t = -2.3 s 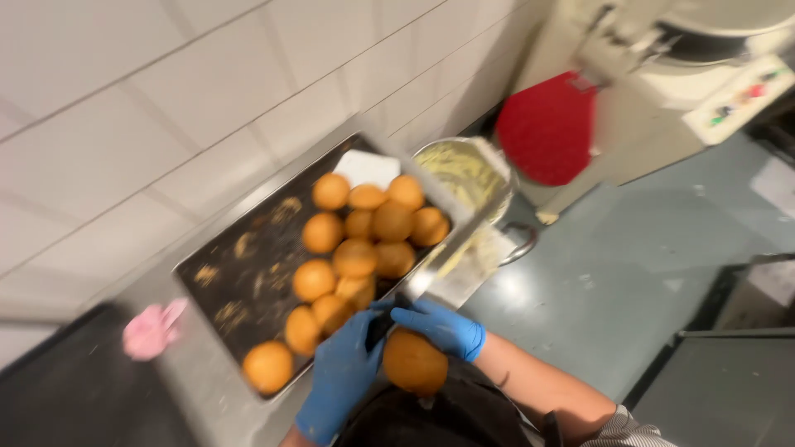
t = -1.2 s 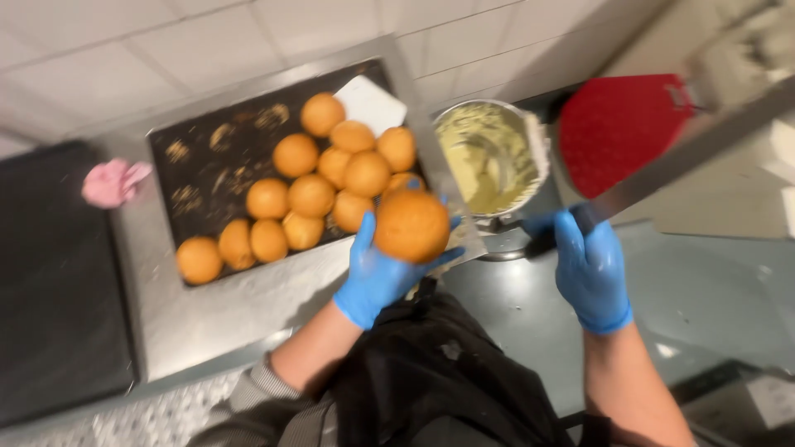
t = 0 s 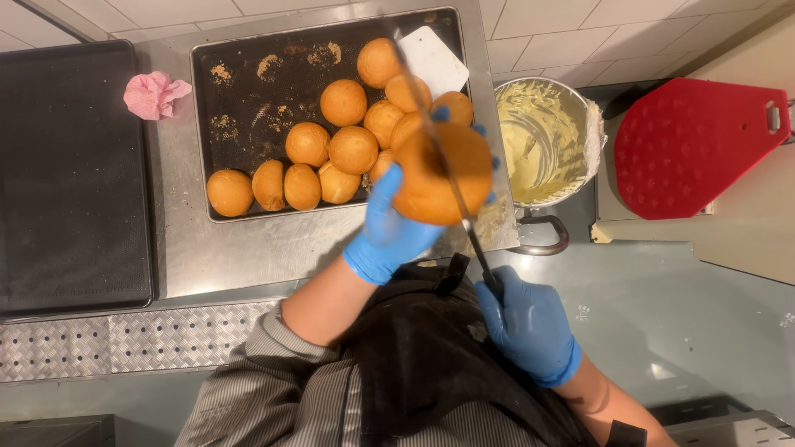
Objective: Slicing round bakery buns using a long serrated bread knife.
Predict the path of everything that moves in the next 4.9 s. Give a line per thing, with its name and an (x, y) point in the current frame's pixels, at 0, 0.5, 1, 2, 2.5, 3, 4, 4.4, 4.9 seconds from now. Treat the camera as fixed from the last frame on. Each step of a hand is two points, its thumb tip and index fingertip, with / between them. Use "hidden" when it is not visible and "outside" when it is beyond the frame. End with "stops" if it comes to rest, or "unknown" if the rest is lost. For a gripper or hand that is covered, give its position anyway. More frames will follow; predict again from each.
long serrated bread knife: (448, 176) (440, 177) (456, 167) (453, 169) (454, 178) (459, 179) (468, 148) (478, 148) (476, 153)
round golden bun: (442, 173) (441, 185) (485, 192) (454, 195) (454, 210) (477, 225) (451, 204) (473, 216) (484, 214)
left hand: (397, 171)/(454, 126) (393, 179)/(442, 128) (423, 185)/(478, 139) (404, 174)/(466, 135) (410, 199)/(463, 146) (430, 205)/(475, 165) (402, 166)/(464, 143) (436, 199)/(480, 151) (449, 199)/(499, 160)
right hand: (479, 288)/(490, 282) (471, 298)/(484, 289) (483, 294)/(499, 291) (487, 303)/(495, 291) (483, 310)/(492, 298) (484, 305)/(492, 297) (497, 304)/(499, 295) (493, 295)/(500, 291) (491, 288)/(500, 284)

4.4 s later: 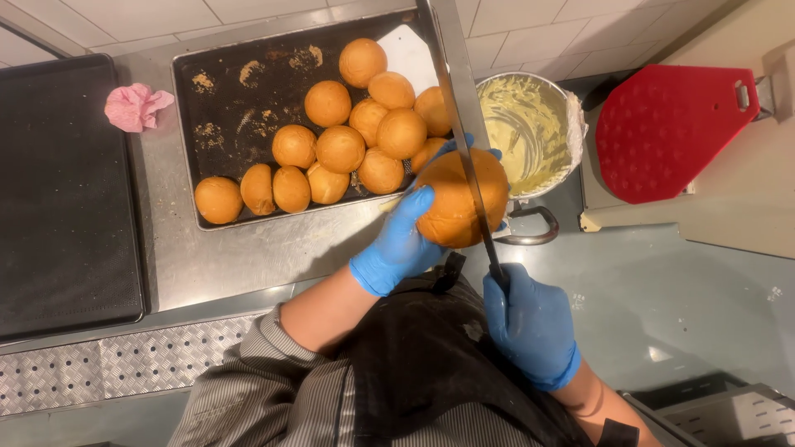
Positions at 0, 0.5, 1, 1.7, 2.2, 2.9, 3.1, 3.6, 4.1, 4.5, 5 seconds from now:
long serrated bread knife: (461, 139) (460, 144) (437, 147) (366, 136) (386, 105) (448, 124) (470, 173) (507, 125) (499, 79) (477, 91) (470, 103)
round golden bun: (461, 197) (470, 197) (452, 191) (305, 153) (214, 59) (199, 50) stops
round golden bun: (293, 147) (293, 147) (293, 147) (293, 147) (293, 147) (321, 123) (314, 114) (339, 85) (475, 100) (462, 113) (466, 151)
left hand: (424, 189)/(464, 140) (437, 188)/(482, 148) (409, 177)/(453, 142) (289, 151)/(300, 131) (248, 85)/(198, 41) (326, 122)/(313, 103) (321, 131)/(321, 106) (275, 86)/(332, 69) (430, 97)/(491, 82) (429, 110)/(486, 87) (427, 149)/(484, 126)
right hand: (487, 282)/(493, 277) (484, 276)/(492, 271) (472, 279)/(482, 273) (410, 243)/(418, 239) (389, 205)/(396, 207) (433, 221)/(442, 229) (457, 235)/(466, 236) (473, 241)/(472, 233) (473, 250)/(479, 235) (470, 254)/(476, 242) (459, 261)/(467, 254)

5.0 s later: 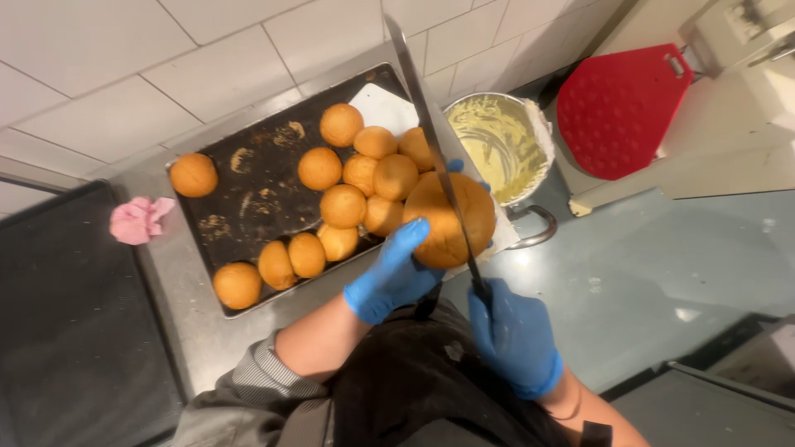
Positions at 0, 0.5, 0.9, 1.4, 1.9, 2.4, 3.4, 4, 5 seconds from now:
long serrated bread knife: (439, 164) (421, 173) (411, 200) (417, 185) (413, 190) (412, 216) (429, 220) (421, 177) (415, 175)
round golden bun: (448, 220) (437, 234) (427, 246) (412, 224) (413, 228) (393, 222) (389, 222) (415, 223) (422, 223)
left hand: (417, 224)/(456, 184) (412, 235)/(444, 187) (382, 229)/(434, 209) (381, 203)/(423, 186) (407, 223)/(419, 182) (357, 208)/(396, 171) (348, 210)/(397, 189) (384, 218)/(412, 180) (390, 217)/(431, 184)
right hand: (471, 299)/(476, 291) (461, 301)/(466, 293) (469, 321)/(467, 313) (472, 313)/(473, 303) (470, 313)/(473, 303) (469, 325)/(475, 313) (480, 319)/(483, 309) (466, 306)/(469, 298) (460, 302)/(465, 294)

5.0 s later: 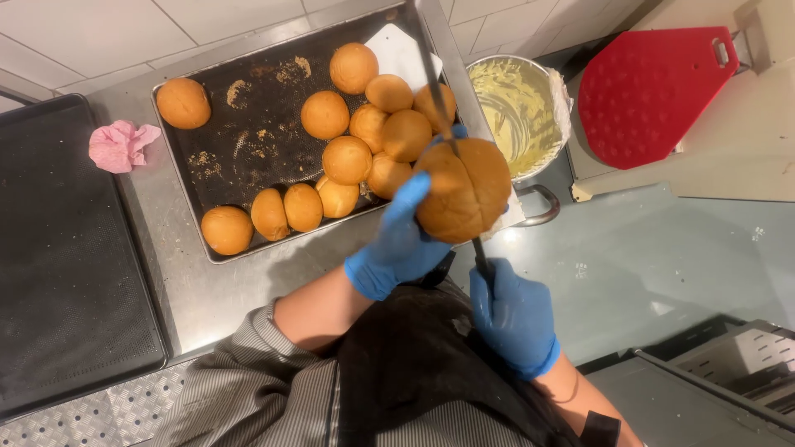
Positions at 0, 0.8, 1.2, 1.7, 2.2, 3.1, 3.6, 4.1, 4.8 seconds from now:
long serrated bread knife: (448, 134) (442, 146) (443, 139) (464, 135) (468, 152) (450, 154) (454, 154) (442, 149) (439, 152)
round golden bun: (462, 189) (257, 119) (237, 93) (229, 94) stops
round golden bun: (324, 114) (324, 114) (324, 114) (327, 117) (317, 120) (445, 193) (462, 212) (447, 189) (421, 179)
left hand: (425, 177)/(469, 147) (245, 117)/(238, 108) (267, 119)/(240, 71) (338, 120)/(314, 100) (265, 117)/(316, 96) (418, 181)/(457, 152) (440, 210)/(473, 163) (400, 184)/(453, 167) (384, 146)/(448, 138)
right hand: (476, 277)/(482, 269) (471, 247)/(474, 243) (460, 229)/(471, 232) (465, 234)/(473, 234) (478, 265)/(482, 260) (480, 290)/(481, 280) (472, 287)/(477, 278) (473, 290)/(468, 291) (480, 290)/(481, 282)

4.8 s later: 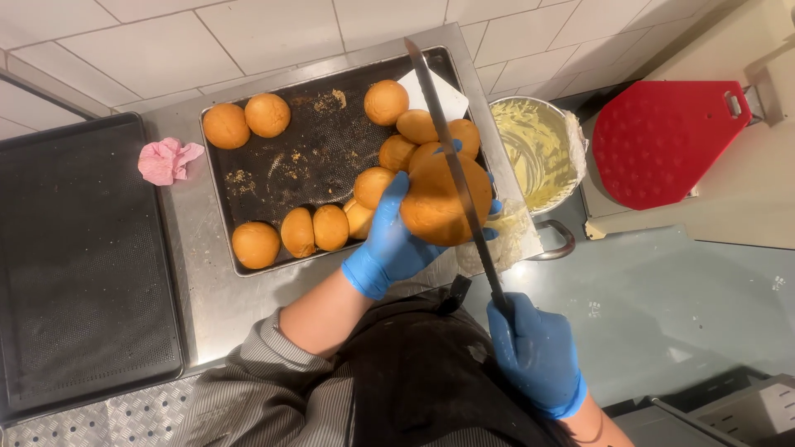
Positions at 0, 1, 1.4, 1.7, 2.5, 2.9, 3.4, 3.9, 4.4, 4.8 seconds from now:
long serrated bread knife: (458, 176) (459, 209) (454, 178) (436, 208) (472, 157) (463, 159) (431, 182) (384, 153) (464, 134) (499, 139)
round golden bun: (446, 199) (454, 215) (464, 211) (436, 206) (461, 202) (463, 202) (430, 199) (354, 136) (304, 91) (297, 86)
round golden bun: (386, 102) (386, 102) (386, 102) (386, 102) (386, 102) (386, 102) (386, 102) (386, 102) (386, 102) (376, 89)
left hand: (409, 168)/(469, 164) (436, 188)/(471, 166) (423, 184)/(472, 164) (404, 169)/(454, 162) (435, 182)/(467, 155) (439, 191)/(474, 154) (392, 176)/(436, 147) (344, 147)/(351, 125) (315, 119)/(304, 77) (385, 88)/(368, 63)
right hand: (495, 311)/(496, 303) (484, 321)/(491, 312) (488, 304)/(490, 298) (494, 308)/(502, 301) (487, 300)/(487, 292) (485, 296)/(485, 289) (466, 294)/(468, 286) (426, 238)/(432, 236) (471, 216)/(481, 218) (494, 223)/(503, 225)

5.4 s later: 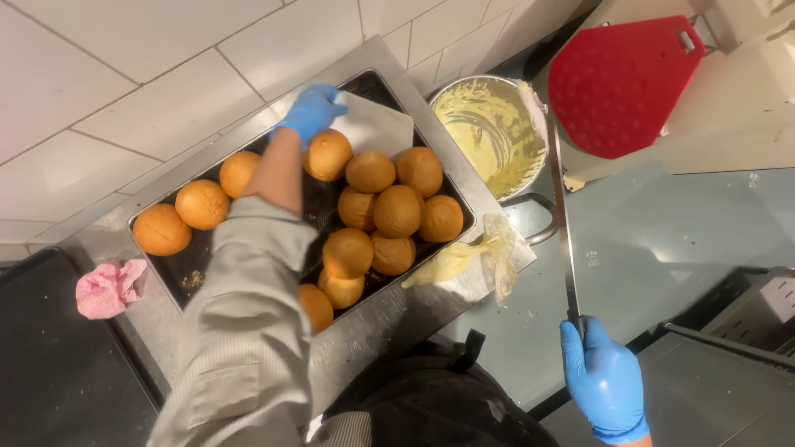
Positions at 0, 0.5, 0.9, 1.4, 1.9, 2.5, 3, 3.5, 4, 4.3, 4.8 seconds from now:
long serrated bread knife: (563, 223) (526, 194) (477, 188) (593, 211) (608, 235) (562, 215) (487, 245) (505, 266) (497, 258) (492, 264) (483, 300)
round golden bun: (328, 154) (328, 154) (328, 154) (337, 143) (276, 153) (470, 290) (499, 301) (508, 308) (521, 317) (520, 322) (469, 289)
white plastic dough scraper: (371, 124) (69, 340) outside outside stops
left hand: (345, 109)/(340, 104) (50, 388)/(37, 379) outside (345, 152)/(308, 129) (268, 135)/(274, 136) (441, 302)/(493, 243) (487, 353)/(519, 245) (507, 368)/(538, 258) (524, 372)/(543, 270) (516, 376)/(532, 268) (440, 297)/(481, 266)
right hand: (565, 326)/(573, 325) (549, 305)/(553, 306) (525, 300)/(539, 306) (602, 321)/(607, 320) (598, 329)/(601, 331) (585, 372)/(578, 355) (553, 399)/(554, 385) (555, 409)/(559, 398) (535, 395)/(538, 380) (540, 400)/(543, 384) (557, 421)/(563, 408)

